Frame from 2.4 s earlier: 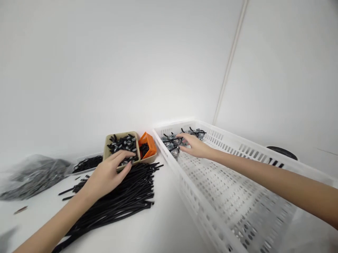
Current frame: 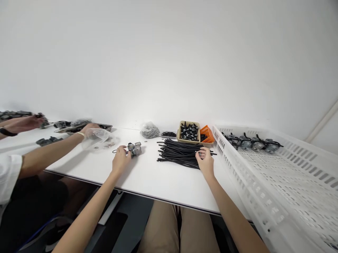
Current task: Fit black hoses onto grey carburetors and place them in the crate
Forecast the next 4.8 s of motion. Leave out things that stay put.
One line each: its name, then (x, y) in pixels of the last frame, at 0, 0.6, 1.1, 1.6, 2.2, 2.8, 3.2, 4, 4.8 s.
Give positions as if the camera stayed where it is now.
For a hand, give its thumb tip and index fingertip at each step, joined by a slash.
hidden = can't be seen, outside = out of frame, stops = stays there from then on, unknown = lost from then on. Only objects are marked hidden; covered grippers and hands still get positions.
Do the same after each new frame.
grey carburetor: (134, 150) (151, 165) (192, 165) (190, 163) (188, 163) stops
metal cap with black elbow: (202, 154) (195, 151) (197, 150) (195, 151) (191, 156) (191, 157) (192, 154) (192, 155) (192, 157)
left hand: (130, 151)/(128, 148) (151, 159)/(146, 166) (197, 165)/(194, 159) (191, 164)/(189, 158) (189, 161)/(187, 157) stops
right hand: (197, 152)/(199, 149) (196, 151)/(196, 147) (199, 152)/(199, 146) (196, 153)/(195, 146) (192, 155)/(189, 151) (190, 155)/(188, 154) (191, 158)/(188, 151) (193, 154)/(191, 154) (191, 158)/(189, 156)

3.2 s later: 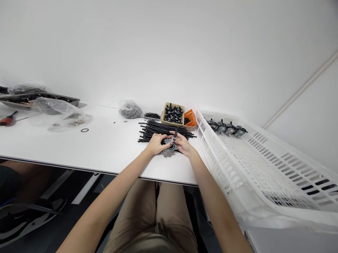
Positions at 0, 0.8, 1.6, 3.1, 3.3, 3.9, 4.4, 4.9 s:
grey carburetor: (170, 145) (170, 145) (170, 146) (169, 146) (169, 146) (169, 148) (167, 139) (144, 124)
metal cap with black elbow: (175, 136) (175, 137) (174, 139) (174, 136) (175, 136) (171, 138) (172, 126) (139, 109)
left hand: (170, 143)/(169, 139) (170, 143)/(170, 140) (170, 143)/(169, 140) (170, 142)/(170, 141) (170, 142)/(170, 141) (169, 137)/(172, 138) (161, 128)/(170, 130) (133, 120)/(138, 116)
right hand: (173, 139)/(171, 133) (176, 135)/(173, 136) (173, 139)/(171, 137) (176, 135)/(174, 135) (176, 135)/(173, 133) (170, 138)/(172, 138) (176, 124)/(174, 128) (154, 143)/(153, 143)

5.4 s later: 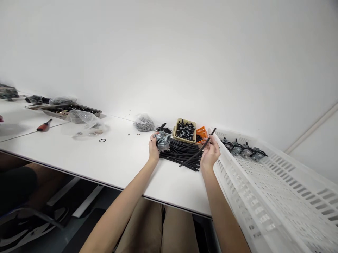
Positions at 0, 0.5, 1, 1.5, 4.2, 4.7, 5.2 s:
grey carburetor: (163, 141) (163, 143) (163, 144) (165, 145) (171, 150) (174, 154) (172, 149)
metal cap with black elbow: (163, 127) (161, 128) (160, 128) (163, 129) (172, 134) (177, 138) (174, 132)
black rubber hose: (201, 150) (199, 146) (200, 150) (201, 158) (178, 155) (177, 162) (176, 157)
left hand: (155, 136)/(159, 134) (156, 137)/(160, 136) (157, 137)/(160, 136) (159, 138)/(162, 138) (163, 141)/(172, 142) (170, 143)/(176, 150) (169, 143)/(172, 141)
right hand: (210, 143)/(210, 136) (183, 145)/(184, 148) (185, 145)/(187, 148) (174, 150)/(175, 154) (176, 152)/(176, 142) (177, 162)/(181, 138) (180, 151)/(186, 138)

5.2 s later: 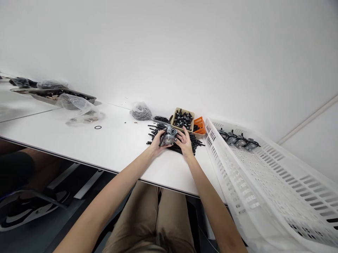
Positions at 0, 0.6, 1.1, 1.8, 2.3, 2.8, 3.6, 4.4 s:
grey carburetor: (168, 136) (164, 133) (165, 134) (167, 137) (169, 137) (204, 104) (230, 140) (231, 138)
metal cap with black elbow: (171, 120) (169, 120) (169, 121) (170, 121) (171, 122) (219, 95) hidden hidden
black rubber hose: (172, 144) (167, 144) (170, 142) (172, 139) (170, 141) (206, 109) hidden hidden
left hand: (165, 130)/(168, 129) (164, 132)/(161, 124) (165, 132)/(161, 126) (165, 131)/(164, 126) (165, 131)/(166, 127) (172, 140)/(173, 135) (177, 148)/(179, 146) (177, 148)/(179, 146)
right hand: (176, 138)/(183, 126) (167, 144)/(167, 143) (172, 140)/(172, 140) (174, 139)/(176, 136) (166, 142)/(175, 127) (199, 107)/(213, 100) (232, 146)/(229, 136) (235, 141)/(237, 131)

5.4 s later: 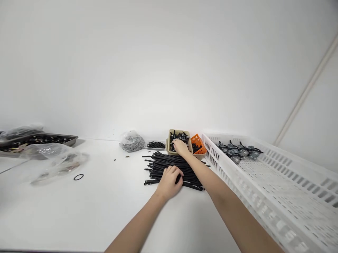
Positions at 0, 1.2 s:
metal cap with black elbow: (173, 143) (179, 173)
right hand: (175, 144)/(172, 143) (180, 172)/(184, 173)

